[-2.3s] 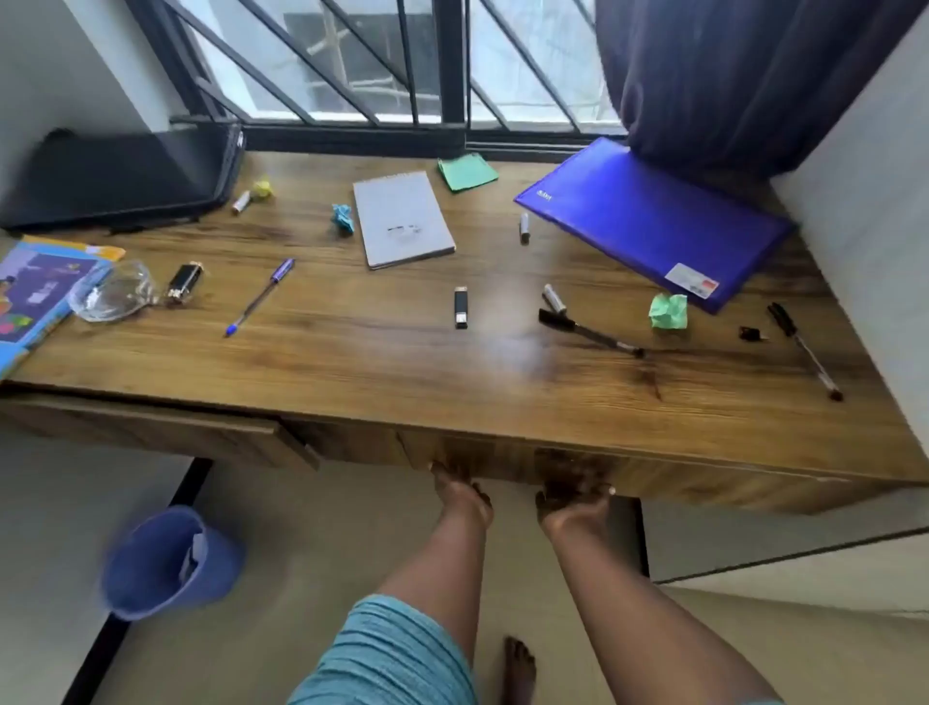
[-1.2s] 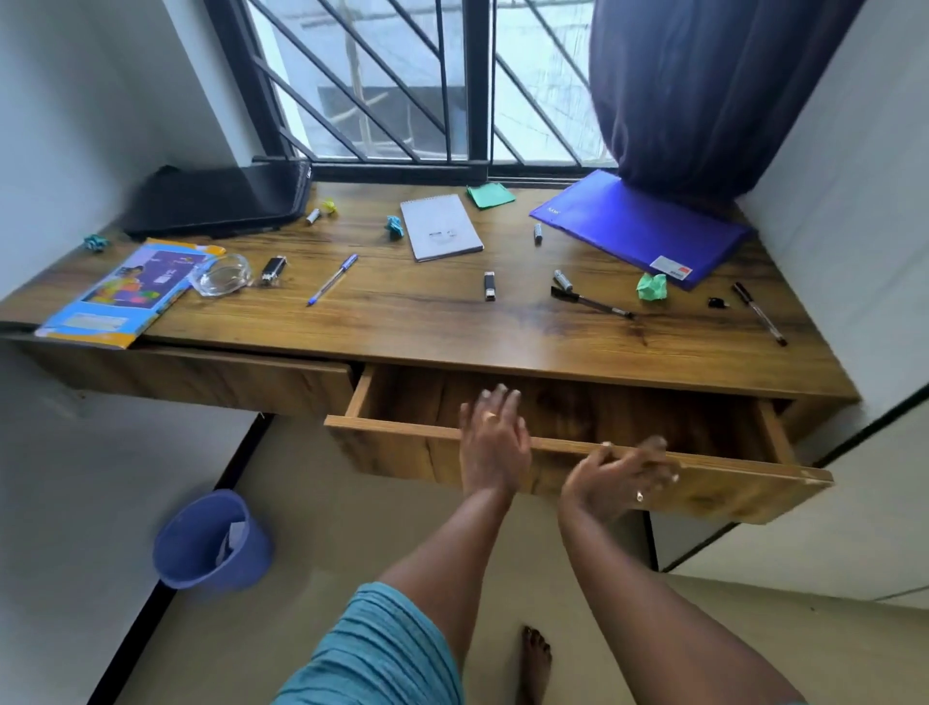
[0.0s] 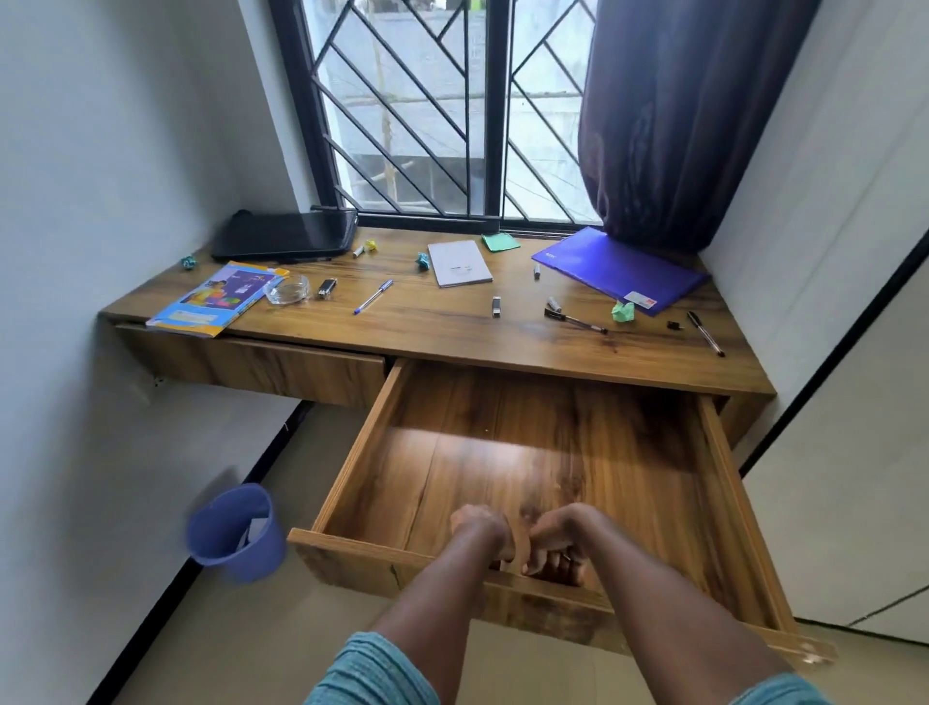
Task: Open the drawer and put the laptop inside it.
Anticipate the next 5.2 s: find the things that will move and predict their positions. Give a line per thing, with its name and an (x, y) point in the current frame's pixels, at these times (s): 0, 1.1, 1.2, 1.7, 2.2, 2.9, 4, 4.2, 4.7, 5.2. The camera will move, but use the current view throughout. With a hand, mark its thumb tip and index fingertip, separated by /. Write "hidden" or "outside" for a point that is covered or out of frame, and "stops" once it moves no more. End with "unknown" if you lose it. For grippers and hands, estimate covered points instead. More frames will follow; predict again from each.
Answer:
black laptop case: (283, 234) (283, 234) (283, 234) (283, 234) (283, 234) (283, 234) (283, 222) (279, 202) (231, 131) (233, 141)
left hand: (518, 556)/(498, 538) (425, 492)/(419, 495) (403, 471)/(401, 472) (228, 390)/(232, 386) (168, 342)/(165, 334) (215, 243)/(215, 254) (236, 230)/(240, 238) (232, 199)/(232, 205) (215, 169)/(232, 176) (187, 201)/(215, 231)
right hand: (531, 580)/(537, 574) (439, 496)/(440, 505) (417, 476)/(419, 484) (250, 399)/(255, 404) (193, 340)/(209, 348) (249, 249)/(261, 251) (282, 257)/(271, 241) (274, 207)/(269, 200) (258, 146)/(259, 142) (229, 161)/(239, 143)

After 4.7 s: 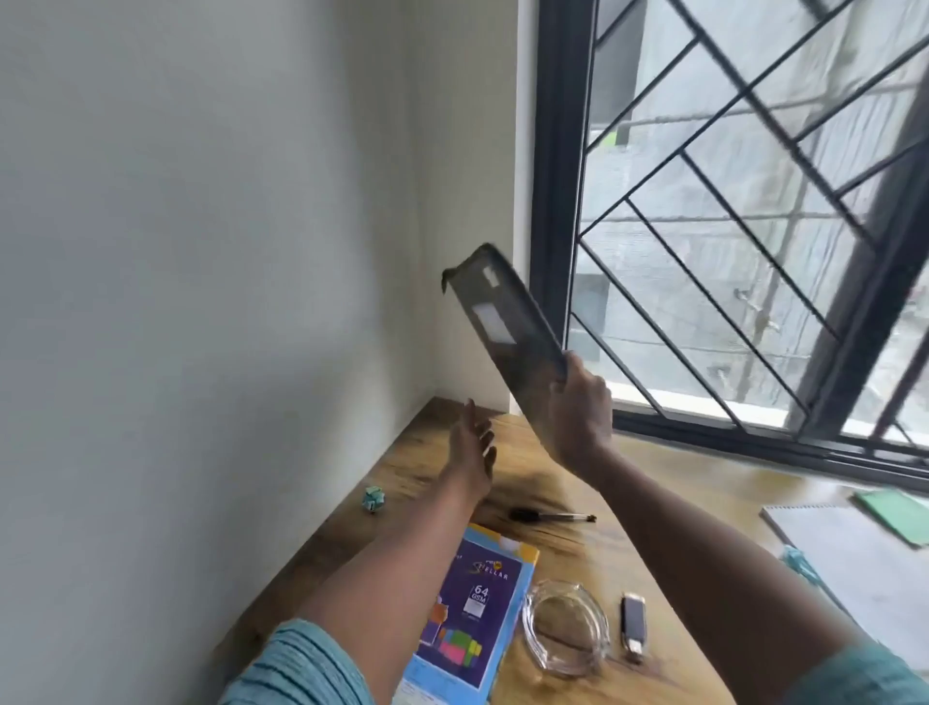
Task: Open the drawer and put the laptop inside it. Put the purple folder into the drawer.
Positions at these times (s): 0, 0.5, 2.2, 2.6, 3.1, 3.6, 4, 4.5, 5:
black laptop case: (511, 342) (602, 400) hidden hidden outside outside outside stops
left hand: (472, 399)/(493, 408) (470, 522)/(487, 549) unknown
right hand: (563, 376)/(559, 364) (625, 493)/(672, 466) unknown

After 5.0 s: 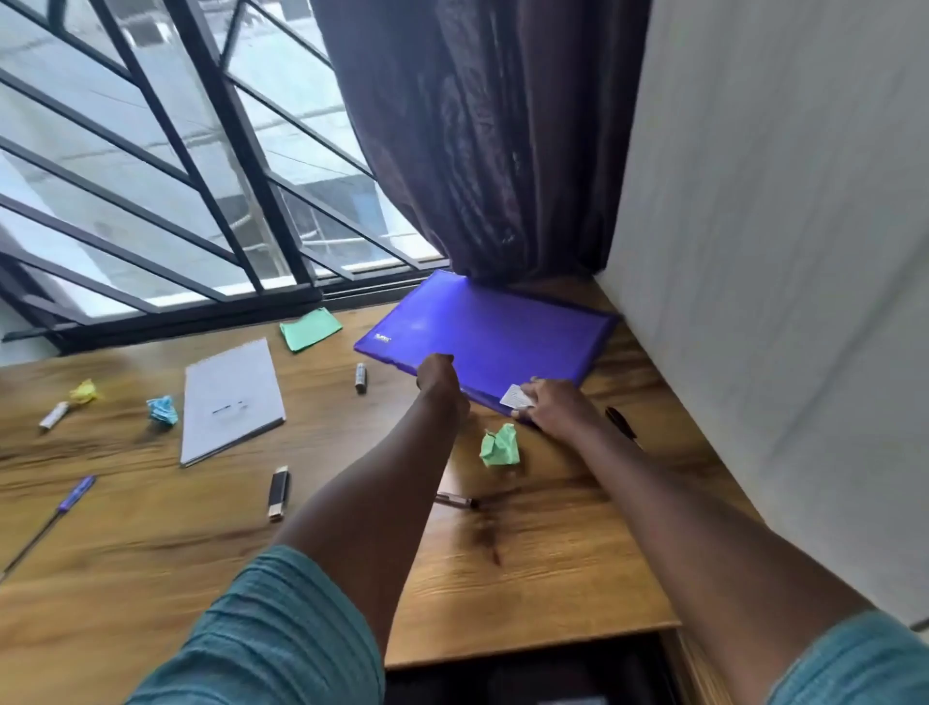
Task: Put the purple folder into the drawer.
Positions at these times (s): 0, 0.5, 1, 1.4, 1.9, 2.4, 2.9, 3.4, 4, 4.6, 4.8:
purple plastic folder: (486, 334) (506, 323) (377, 272) (272, 76) (373, 473) outside outside outside outside (492, 682) (492, 682)
left hand: (459, 359)/(458, 350) (473, 356)/(451, 325) (347, 277)/(338, 215) outside/(66, 67) unknown
right hand: (515, 407)/(525, 386) (525, 389)/(527, 381) (473, 318)/(478, 309) (400, 164)/(360, 209) unknown

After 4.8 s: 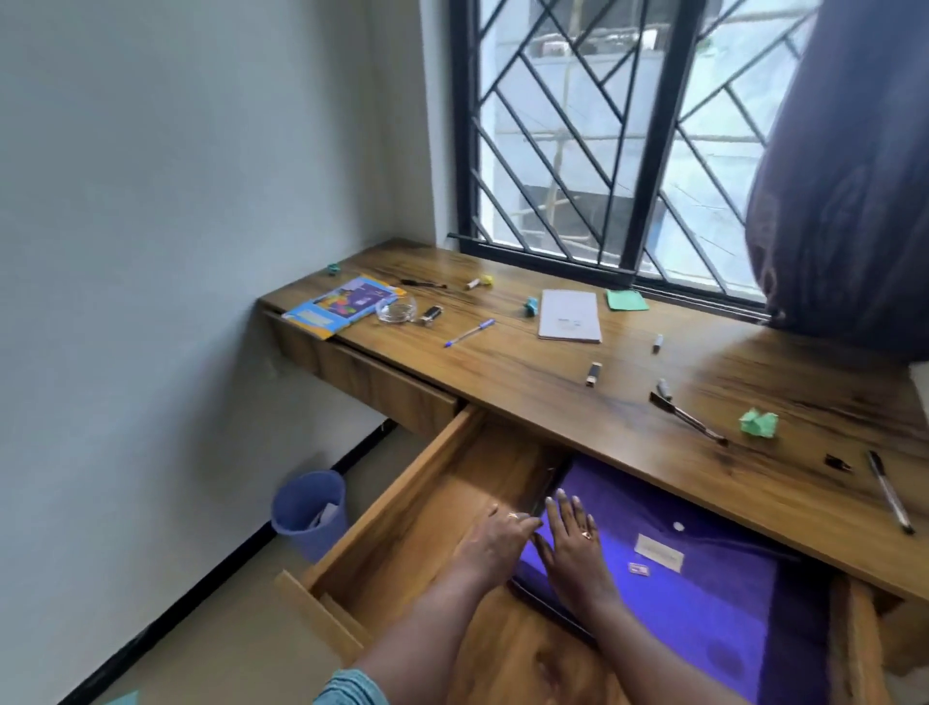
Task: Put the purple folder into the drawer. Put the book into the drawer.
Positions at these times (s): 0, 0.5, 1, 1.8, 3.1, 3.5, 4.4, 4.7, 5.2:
colorful blue and orange book: (344, 305) (344, 305) (344, 305) (352, 311) (414, 428) (516, 543) outside outside outside
left hand: (520, 531)/(542, 531) (284, 436)/(310, 413) (226, 388)/(250, 369) (251, 370)/(274, 361) (303, 379)/(308, 387) (416, 460)/(412, 471) (491, 641)/(480, 618) (533, 697)/(532, 684) (537, 676)/(536, 675)
right hand: (540, 524)/(546, 555) (309, 446)/(332, 426) (259, 381)/(278, 351) (310, 329)/(318, 311) (398, 421)/(405, 412) (526, 584)/(543, 569) outside outside (614, 683)/(673, 700)

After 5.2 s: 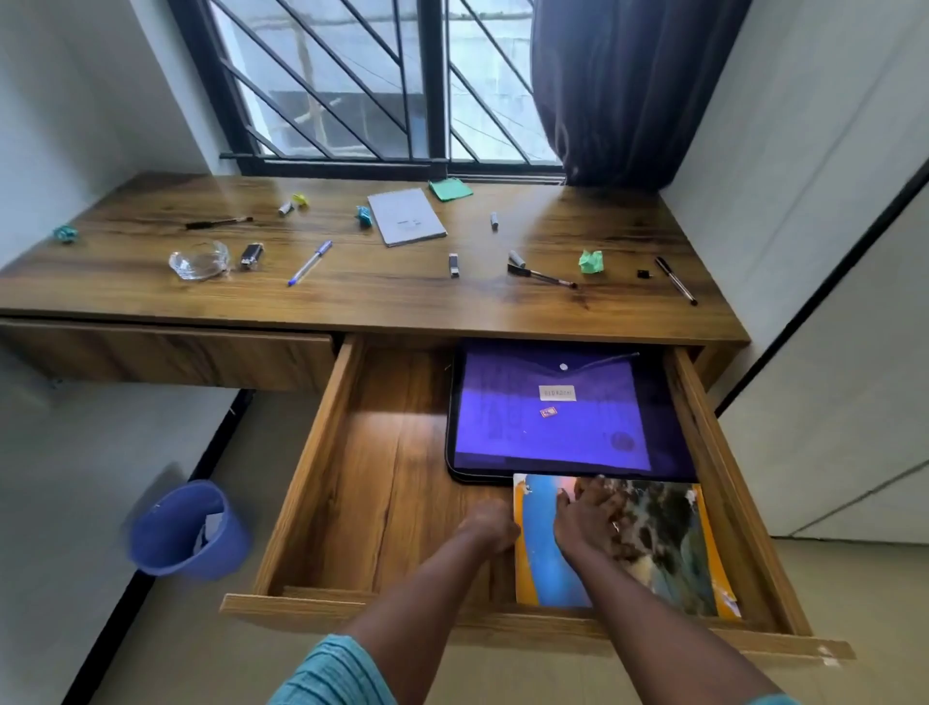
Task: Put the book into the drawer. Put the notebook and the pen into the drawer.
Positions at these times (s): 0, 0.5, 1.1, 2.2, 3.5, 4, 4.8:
colorful blue and orange book: (621, 545) (635, 526) stops
small spiral notebook: (406, 215) (406, 215) (406, 215) (398, 212) (277, 179) (287, 247) (389, 446)
left hand: (512, 524)/(508, 525) (382, 447)/(388, 421) (224, 356)/(242, 329) (374, 224)/(386, 221) (300, 167)/(311, 183) (254, 259)/(234, 252) (368, 477)/(378, 465)
right hand: (564, 494)/(602, 482) (409, 428)/(431, 410) (268, 336)/(302, 329) (410, 216)/(434, 219) (290, 192)/(282, 184) (282, 315)/(315, 241) (439, 505)/(444, 484)

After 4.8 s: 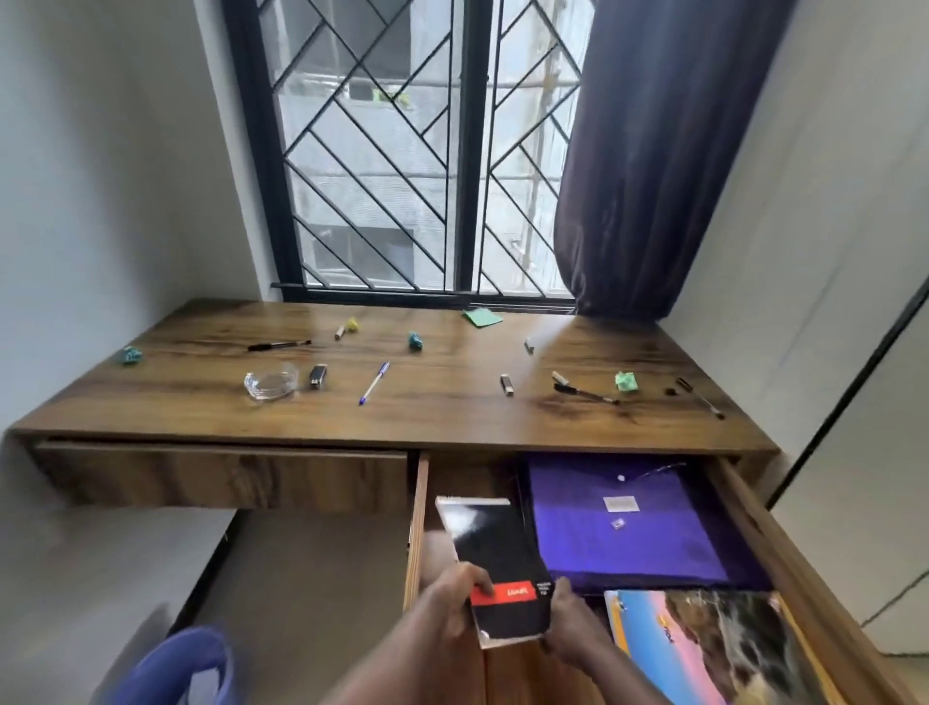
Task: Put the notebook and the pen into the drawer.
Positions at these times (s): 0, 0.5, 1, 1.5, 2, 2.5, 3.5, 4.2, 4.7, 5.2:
small spiral notebook: (495, 567) (479, 555) (468, 520) (466, 512) stops
black capped pen: (585, 394) (585, 394) (585, 394) (585, 394) (585, 394) (588, 402) (548, 606) (546, 672) (557, 677) hidden
black capped pen: (700, 397) (700, 397) (700, 397) (700, 397) (700, 397) (698, 394) (600, 557) (603, 641) outside hidden
left hand: (492, 601)/(500, 587) (462, 569)/(476, 571) (477, 550)/(450, 519) (522, 489)/(515, 467) (595, 384)/(582, 405) (589, 390)/(578, 396) (553, 597)/(545, 607) (542, 654)/(539, 660) (537, 626)/(537, 638) (415, 512)/(413, 523)
right hand: (552, 630)/(554, 606) (499, 594)/(509, 560) (489, 553)/(496, 528) (554, 504)/(551, 508) (683, 436)/(682, 431) (711, 401)/(706, 401) (619, 587)/(608, 579) unknown

